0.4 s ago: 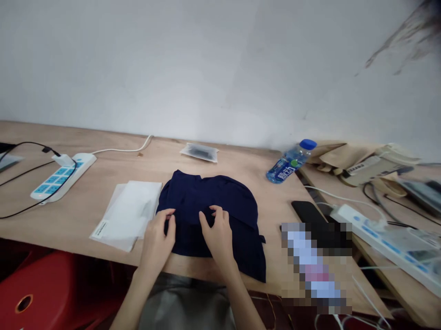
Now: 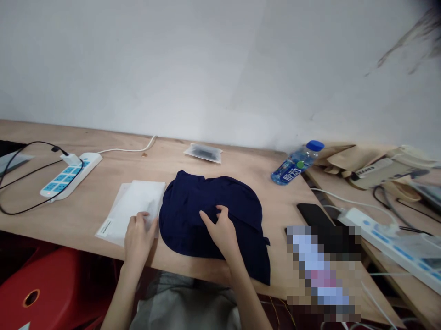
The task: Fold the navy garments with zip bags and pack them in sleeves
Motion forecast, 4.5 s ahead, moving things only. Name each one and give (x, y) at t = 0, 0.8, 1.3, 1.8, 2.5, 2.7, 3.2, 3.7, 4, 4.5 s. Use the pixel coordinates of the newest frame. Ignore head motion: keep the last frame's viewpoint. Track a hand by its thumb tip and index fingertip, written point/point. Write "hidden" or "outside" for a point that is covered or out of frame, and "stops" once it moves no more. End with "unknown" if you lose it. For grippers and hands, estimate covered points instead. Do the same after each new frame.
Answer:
frosted zip bag: (143, 207) (179, 183) (216, 203) (215, 202) (214, 201) (216, 202) (216, 204) (217, 203) (214, 201) (213, 200)
navy garment: (201, 224) (208, 224) (218, 239) (213, 232) (211, 232) (213, 232) (219, 236) stops
left hand: (154, 217)/(147, 214) (159, 201)/(166, 197) (196, 224)/(215, 217) (193, 230)/(215, 215) (188, 230)/(207, 215) (189, 228)/(207, 215) (209, 226)/(219, 217) (221, 220)/(232, 211) (219, 217)/(227, 203) (220, 219)/(229, 209)
right hand: (205, 212)/(215, 206) (221, 224)/(212, 212) (236, 241)/(220, 235) (225, 226)/(215, 221) (221, 219)/(214, 215) (229, 222)/(223, 216) (240, 233)/(244, 231) (232, 219)/(234, 219) (240, 219)/(242, 215) (235, 234)/(225, 223)

